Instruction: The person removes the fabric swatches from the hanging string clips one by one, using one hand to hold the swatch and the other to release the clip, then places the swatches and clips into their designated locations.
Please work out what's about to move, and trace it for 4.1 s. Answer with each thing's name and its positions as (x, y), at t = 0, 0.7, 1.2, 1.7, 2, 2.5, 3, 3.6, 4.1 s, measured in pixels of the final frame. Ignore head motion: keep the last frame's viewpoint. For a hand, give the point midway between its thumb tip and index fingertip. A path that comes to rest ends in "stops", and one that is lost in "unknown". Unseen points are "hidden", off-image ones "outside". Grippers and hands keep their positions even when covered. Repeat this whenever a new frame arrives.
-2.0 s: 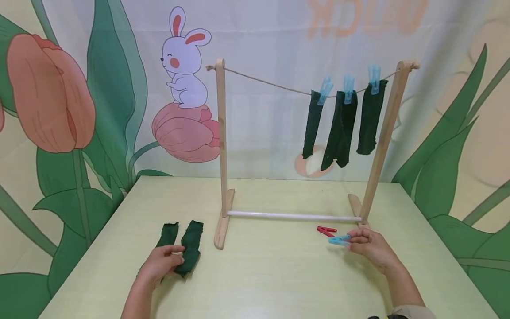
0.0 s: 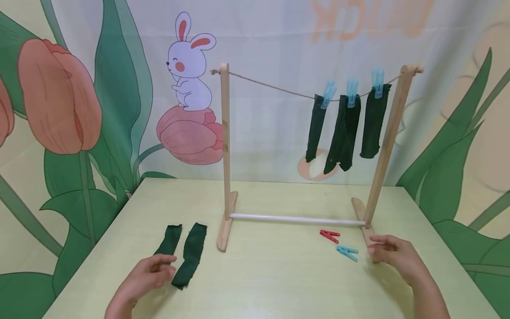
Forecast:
left hand: (181, 256) (197, 237) (205, 227) (213, 218) (220, 212) (235, 205) (243, 195) (252, 188) (259, 178)
right hand: (360, 237) (362, 219) (357, 209) (350, 196) (349, 187) (346, 171) (346, 151) (344, 134) (340, 116)

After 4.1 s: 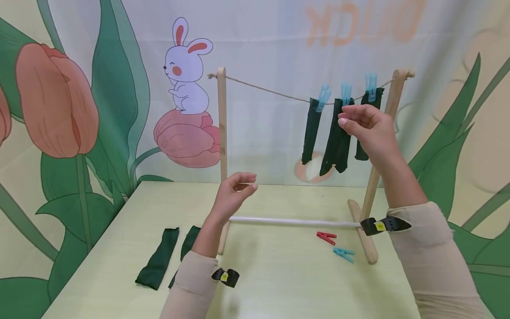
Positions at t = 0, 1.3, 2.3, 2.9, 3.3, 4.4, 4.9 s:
narrow dark green fabric swatch: (312, 131) (312, 131) (313, 130) (313, 135) (314, 138) (300, 182) (290, 193)
blue clothespin: (324, 98) (324, 98) (328, 98) (328, 101) (326, 102) (342, 111) (351, 128)
left hand: (256, 180) (288, 161) (304, 153) (303, 158) (305, 161) (295, 177) (284, 188)
right hand: (335, 119) (321, 97) (323, 98) (322, 101) (324, 100) (340, 107) (350, 122)

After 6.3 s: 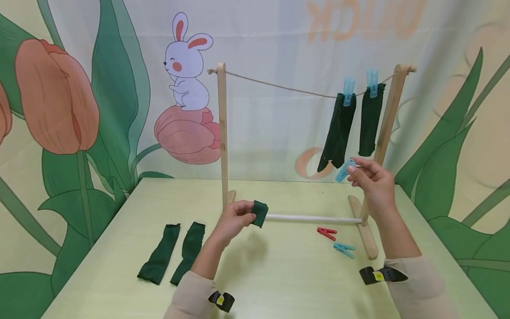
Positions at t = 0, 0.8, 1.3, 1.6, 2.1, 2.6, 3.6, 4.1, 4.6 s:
narrow dark green fabric swatch: (259, 214) (241, 218) (235, 231) (234, 237) (234, 244) (233, 252) (233, 236) stops
blue clothespin: (345, 171) (344, 196) (350, 210) (352, 217) (356, 236) (357, 250) (362, 261) stops
left hand: (256, 207) (239, 213) (231, 230) (230, 239) (228, 248) (225, 257) (230, 251) (242, 239) (249, 228)
right hand: (343, 163) (341, 188) (349, 204) (352, 213) (354, 229) (356, 243) (362, 255) (366, 245) (363, 228)

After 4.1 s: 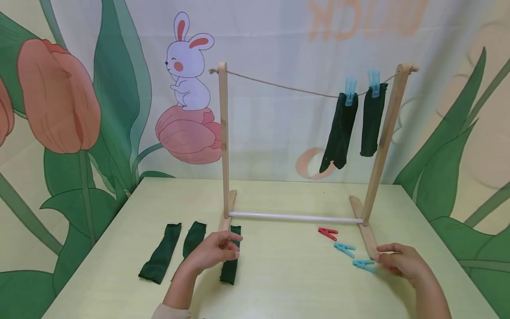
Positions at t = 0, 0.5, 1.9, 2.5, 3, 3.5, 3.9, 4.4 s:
left hand: (243, 239) (250, 228) (276, 201) (290, 190) (299, 180) (306, 171) (311, 161) (324, 154)
right hand: (367, 245) (364, 228) (350, 194) (345, 173) (343, 153) (348, 125) (357, 103) (352, 92)

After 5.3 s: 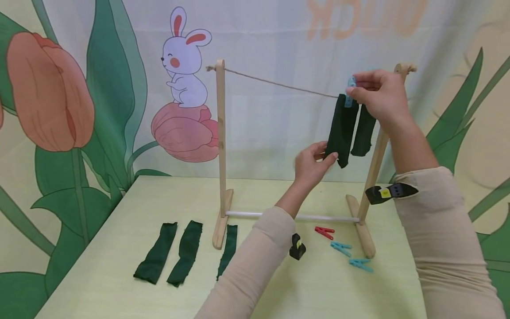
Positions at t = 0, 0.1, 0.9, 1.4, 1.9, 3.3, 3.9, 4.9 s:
wide dark green fabric swatch: (342, 131) (339, 131) (344, 128) (345, 132) (343, 136) (327, 175) (313, 193) (290, 205)
blue clothespin: (351, 92) (351, 92) (355, 92) (356, 92) (353, 92) (362, 90) (366, 117) (358, 154)
left hand: (327, 149) (328, 151) (335, 150) (334, 151) (330, 153) (319, 163) (307, 182) (286, 192)
right hand: (341, 89) (342, 89) (348, 86) (348, 87) (347, 90) (358, 87) (361, 114) (354, 149)

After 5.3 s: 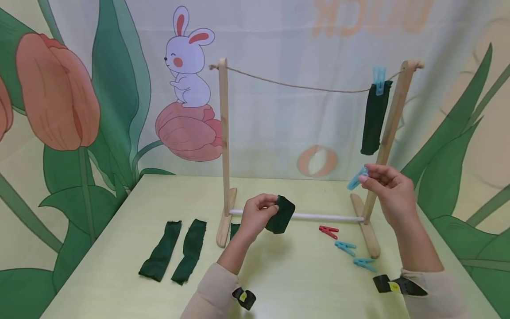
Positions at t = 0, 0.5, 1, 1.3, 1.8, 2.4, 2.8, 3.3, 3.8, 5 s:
wide dark green fabric swatch: (280, 214) (268, 220) (262, 239) (260, 244) (258, 250) (258, 252) stops
blue clothespin: (358, 178) (350, 194) (347, 215) (345, 223) (343, 238) (344, 256) (346, 263) (344, 265) stops
left hand: (276, 200) (266, 207) (259, 224) (256, 232) (255, 243) (255, 252) (252, 256) (253, 257) (253, 249) (277, 217)
right hand: (354, 172) (348, 190) (345, 209) (344, 217) (342, 229) (345, 248) (347, 254) (348, 258) (350, 250) (358, 203)

